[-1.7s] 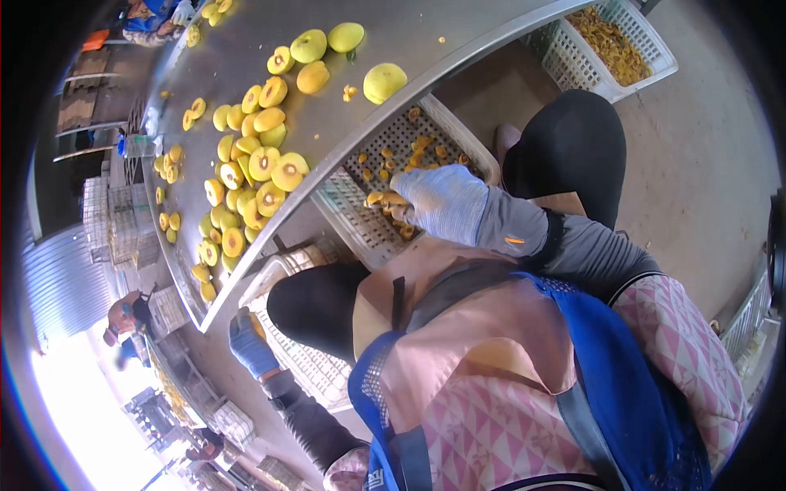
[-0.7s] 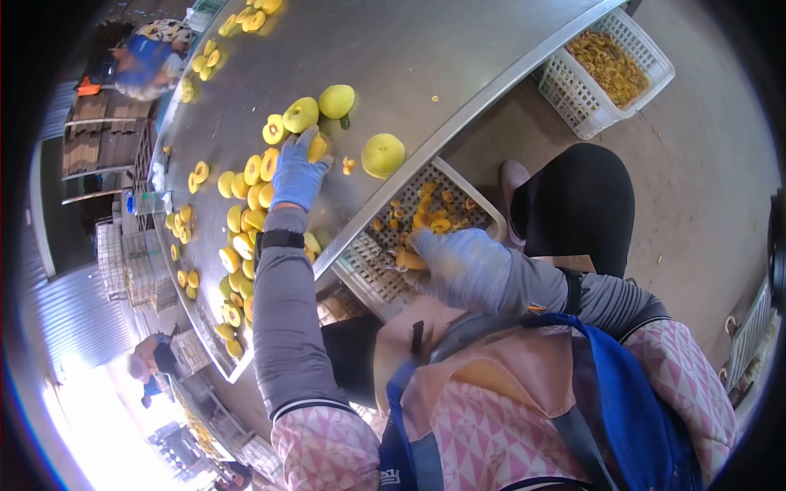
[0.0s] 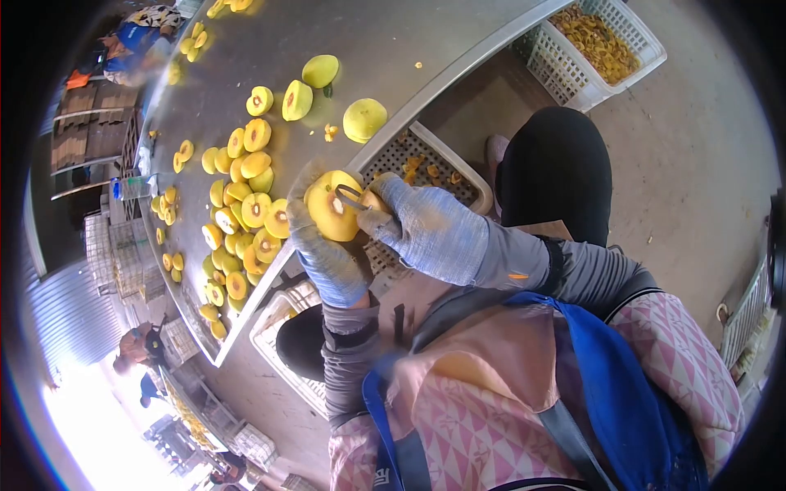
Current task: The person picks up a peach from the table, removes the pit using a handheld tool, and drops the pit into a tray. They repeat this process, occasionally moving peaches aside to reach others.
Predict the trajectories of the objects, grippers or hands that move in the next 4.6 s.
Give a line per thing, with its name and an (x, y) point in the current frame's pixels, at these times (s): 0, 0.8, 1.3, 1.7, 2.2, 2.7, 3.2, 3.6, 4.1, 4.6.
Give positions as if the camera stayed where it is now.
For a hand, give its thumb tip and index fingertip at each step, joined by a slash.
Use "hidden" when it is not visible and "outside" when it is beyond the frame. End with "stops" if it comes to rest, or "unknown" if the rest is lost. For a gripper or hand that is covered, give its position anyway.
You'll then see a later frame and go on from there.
metal pitting tool: (356, 199) (361, 213) (365, 225) (370, 234) (373, 243) (372, 243) (385, 234) (388, 232) (380, 225) (350, 208)
yellow peach half: (333, 205) (343, 220) (352, 220) (354, 229) (360, 225) (347, 232) (268, 364) hidden hidden hidden
yellow peach half: (259, 101) (259, 101) (259, 101) (259, 101) (259, 101) (259, 101) (259, 101) (259, 101) (286, 135) (337, 223)
yellow peach half: (257, 134) (257, 134) (257, 134) (257, 134) (257, 134) (257, 134) (257, 134) (257, 134) (294, 170) (293, 188)
left hand: (286, 207)/(312, 171) (299, 217)/(324, 186) (320, 211)/(330, 188) (309, 205)/(351, 194) (334, 213)/(339, 196) (309, 221)/(340, 200) (257, 351)/(259, 349) (225, 157)/(213, 140) (284, 137)/(276, 118) (300, 214)/(322, 200)
right hand: (365, 228)/(377, 199) (371, 242)/(382, 212) (370, 247)/(384, 222) (373, 260)/(384, 230) (372, 258)/(378, 245) (373, 247)/(369, 250) (403, 249)/(400, 231) (402, 241)/(408, 228) (397, 235)/(397, 224) (354, 231)/(371, 210)

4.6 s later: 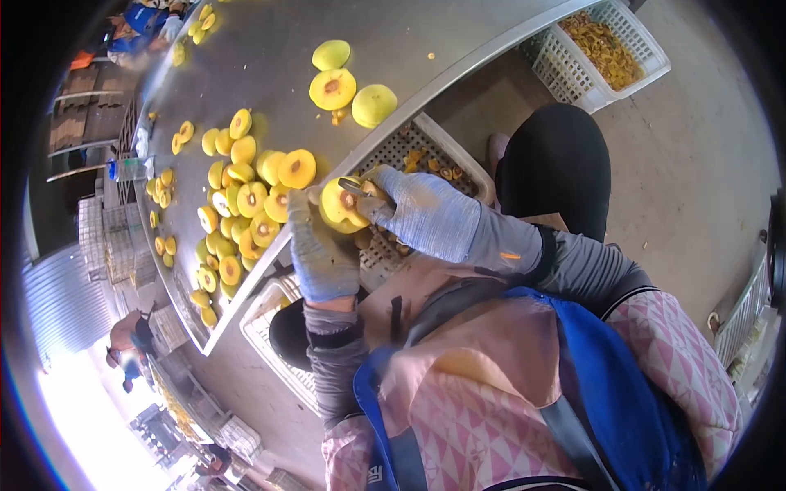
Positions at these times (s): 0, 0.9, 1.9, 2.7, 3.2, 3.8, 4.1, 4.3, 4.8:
metal pitting tool: (359, 189) (360, 212) (373, 232) (372, 231) (383, 226) (372, 212) (371, 186) (363, 176) (355, 200)
yellow peach half: (344, 204) (343, 214) (356, 220) (333, 229) hidden hidden hidden hidden hidden
yellow peach half: (241, 123) (241, 123) (241, 123) (241, 123) (241, 123) (242, 123) (265, 120) (333, 173) (339, 205)
left hand: (307, 193)/(329, 180) (313, 214)/(331, 187) (322, 208)/(350, 196) (294, 216)/(324, 198) (244, 332)/(241, 331) (242, 121)/(229, 114) (271, 123)/(258, 110) (331, 175)/(330, 154) (295, 200)/(327, 176)
right hand: (362, 212)/(379, 193) (367, 235)/(381, 212) (370, 252)/(380, 238) (374, 238)/(366, 238) (393, 236)/(392, 219) (383, 228)/(393, 210) (369, 205)/(383, 188) (364, 198)/(374, 177) (366, 222)/(372, 193)

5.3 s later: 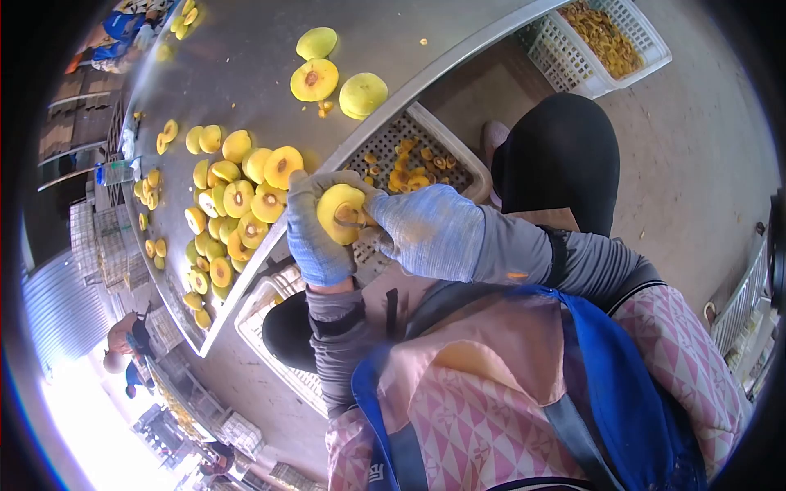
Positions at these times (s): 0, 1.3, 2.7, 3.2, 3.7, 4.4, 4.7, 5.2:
metal pitting tool: (360, 217) (384, 228) (348, 183) (355, 205) (353, 222) (379, 233) (378, 203) (367, 222)
yellow peach half: (341, 212) (244, 338) hidden hidden hidden hidden hidden hidden
yellow peach half: (314, 80) (314, 80) (322, 184) (335, 191) (345, 201) (350, 197) (271, 282) hidden
left hand: (288, 183)/(342, 178) (222, 328)/(236, 312) (267, 185)/(306, 145) (273, 183)/(317, 156) (303, 181)/(333, 163) (326, 181)/(342, 166) (235, 289)/(251, 253) (187, 252)/(174, 246)
right hand: (371, 239)/(379, 216) (394, 246)/(393, 230) (363, 213)/(375, 182) (370, 232)/(383, 202) (372, 241)/(370, 219) (378, 227)/(368, 233) (385, 231)/(388, 215) (384, 226)/(381, 215)

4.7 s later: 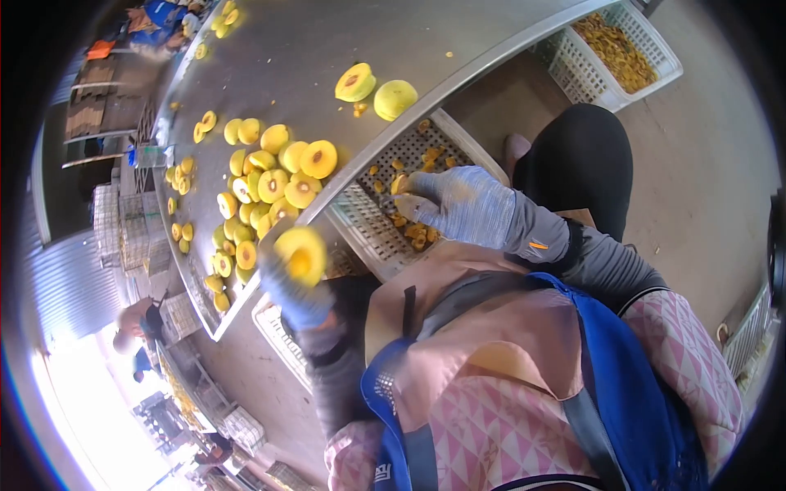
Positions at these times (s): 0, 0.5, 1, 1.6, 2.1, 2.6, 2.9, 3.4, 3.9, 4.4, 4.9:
metal pitting tool: (404, 188) (393, 209) (378, 193) (364, 170) (367, 170) (367, 172) (369, 173) (371, 198) (379, 201) (384, 198) (388, 215)
yellow peach half: (318, 158) (318, 158) (318, 158) (351, 140) stops
yellow peach half: (249, 130) (249, 130) (256, 119) (281, 135) (342, 163) (345, 164) (346, 167) (356, 172) (370, 171) (381, 170) (262, 317)
yellow peach half: (275, 139) (275, 139) (283, 142) (297, 140) (311, 139) stops
yellow peach half: (296, 156) (296, 156) (296, 156) (327, 119) stops
left hand: (267, 253)/(284, 226) (218, 230)/(205, 224) (266, 124)/(258, 116) (252, 144)/(278, 120) (310, 170)/(325, 145) (334, 171)/(322, 150) (331, 174)/(320, 154) (311, 176)/(341, 156) (332, 167)/(349, 156) (361, 168)/(360, 156) (244, 305)/(255, 298)
right hand: (409, 212)/(412, 201) (408, 214)/(405, 204) (387, 208)/(388, 189) (374, 189)/(387, 170) (376, 194)/(390, 174) (378, 196)/(391, 174) (379, 200)/(393, 175) (382, 223)/(390, 192) (386, 227)/(388, 198) (389, 208)/(392, 220) (409, 230)/(391, 206)

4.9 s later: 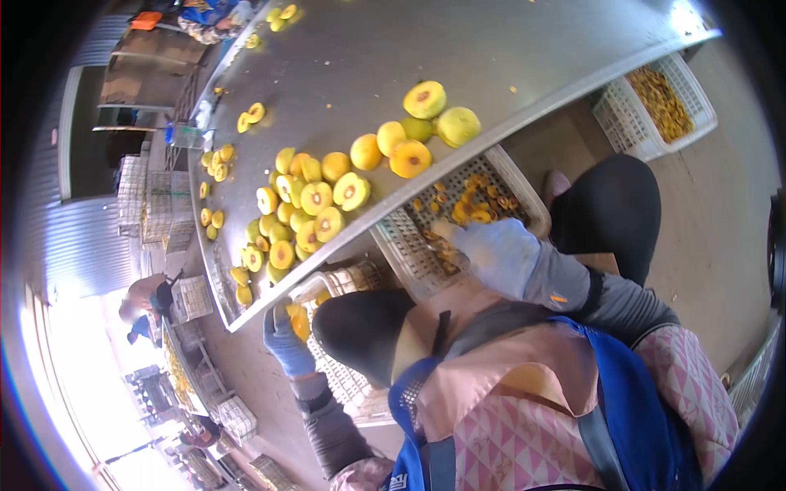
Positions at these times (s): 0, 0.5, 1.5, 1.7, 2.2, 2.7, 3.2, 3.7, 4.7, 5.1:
metal pitting tool: (442, 241) (437, 233) (424, 212) (418, 183) (425, 205) (431, 206) (439, 216) (433, 221) (448, 240) (443, 236)
yellow peach half: (255, 113) (255, 113) (299, 125) (361, 160) (400, 213) (415, 204) (423, 206) (429, 207) hidden hidden
left hand: (279, 307)/(289, 301) (260, 193)/(254, 186) (308, 124)/(302, 114) (360, 140)/(359, 134) (372, 198)/(397, 180) (390, 203)/(397, 176) (392, 182)/(425, 180) (407, 190)/(426, 187) (279, 247)/(269, 241) (310, 167)/(314, 144)
right hand: (461, 258)/(447, 232) (453, 255)/(450, 237) (428, 231)/(432, 215) (415, 201)/(419, 183) (434, 222)/(444, 203) (437, 225)/(443, 211) (439, 239)/(451, 224) (442, 232)/(441, 231) (463, 245)/(461, 234) (456, 251)/(462, 233)

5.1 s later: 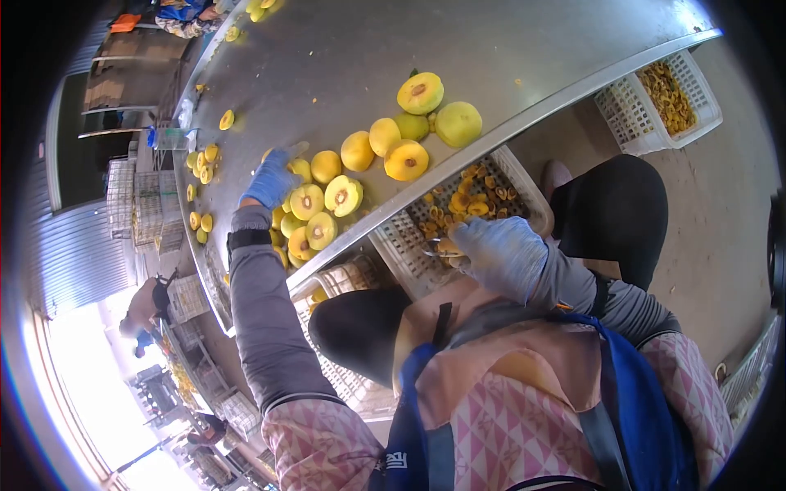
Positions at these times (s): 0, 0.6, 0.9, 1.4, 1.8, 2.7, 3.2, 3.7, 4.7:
metal pitting tool: (445, 247) (446, 235) (426, 233) (448, 232) (435, 231) (438, 246) (442, 242) (448, 255) (447, 254)
yellow peach half: (325, 166) (315, 155) (386, 214) (425, 244) (406, 242) (422, 245) (426, 241) (430, 245) (434, 237)
left hand: (297, 170)/(301, 143) (320, 158)/(322, 135) (349, 200)/(376, 177) (385, 214)/(421, 205) (352, 234)/(395, 201) (375, 229)/(408, 204) (388, 217)/(433, 203) (407, 221)/(428, 212) (427, 220)/(434, 215)
right hand: (459, 263)/(464, 242) (454, 255)/(461, 230) (439, 257)/(447, 227) (440, 251)/(450, 214) (444, 258)/(454, 229) (449, 271)/(462, 244) (448, 265)/(460, 239) (452, 278)/(465, 262) (459, 274)/(460, 254)

